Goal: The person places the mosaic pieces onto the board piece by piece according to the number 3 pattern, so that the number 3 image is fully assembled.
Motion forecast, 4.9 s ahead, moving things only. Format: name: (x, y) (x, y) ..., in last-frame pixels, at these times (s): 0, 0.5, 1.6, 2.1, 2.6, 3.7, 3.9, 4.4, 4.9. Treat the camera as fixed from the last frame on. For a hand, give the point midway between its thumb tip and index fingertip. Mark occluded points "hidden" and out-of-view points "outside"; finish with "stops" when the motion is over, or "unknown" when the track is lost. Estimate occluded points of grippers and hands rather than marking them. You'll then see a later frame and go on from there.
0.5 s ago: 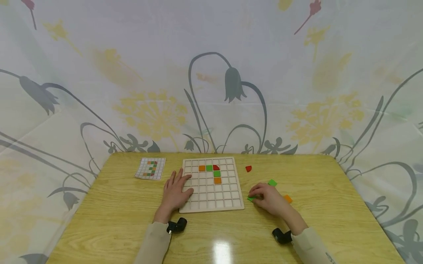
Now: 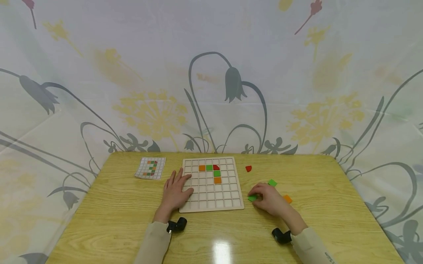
green square mosaic tile: (252, 198) (252, 197) (220, 181) (211, 181) stops
right hand: (252, 198) (252, 198) (221, 181) (212, 181) (210, 182) (251, 174) (260, 177) (263, 189) (264, 193)

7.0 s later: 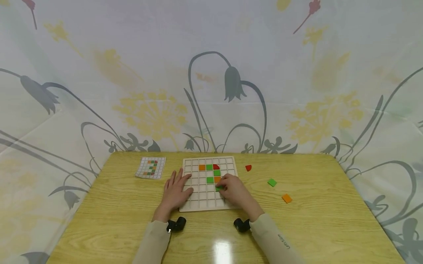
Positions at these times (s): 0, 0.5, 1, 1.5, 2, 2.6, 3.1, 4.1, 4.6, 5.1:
red quarter-circle mosaic tile: (249, 168) (249, 168) (249, 168) (249, 168) (249, 168) (250, 169) (250, 172) (223, 191) (219, 196) (219, 195)
right hand: (219, 189) (219, 188) (224, 184) (244, 171) (247, 167) (249, 168) (249, 169) (224, 188) (219, 193) (220, 193)

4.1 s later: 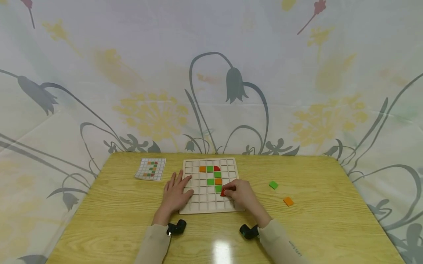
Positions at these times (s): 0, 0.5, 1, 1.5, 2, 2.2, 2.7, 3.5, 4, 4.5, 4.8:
green square mosaic tile: (273, 185) (273, 185) (273, 185) (273, 185) (273, 185) (273, 185) (273, 185) (273, 185) (273, 185) (258, 188) (244, 191)
right hand: (225, 190) (220, 195) (221, 195) (221, 195) (224, 191) (231, 189) (259, 181) (274, 183) (273, 184) (259, 187) (245, 191)

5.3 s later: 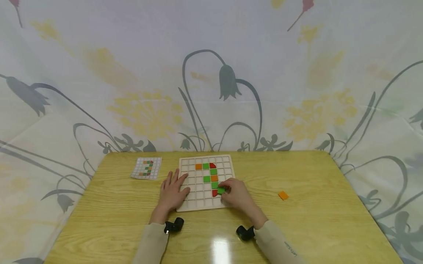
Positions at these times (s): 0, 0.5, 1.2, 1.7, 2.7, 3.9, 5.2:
green square mosaic tile: (221, 191) (209, 194) stops
orange square mosaic tile: (283, 195) (283, 195) (283, 195) (283, 195) (283, 196) (279, 194) (205, 197)
right hand: (223, 190) (211, 193) (210, 193) (236, 185) (285, 195) (278, 193) (204, 196)

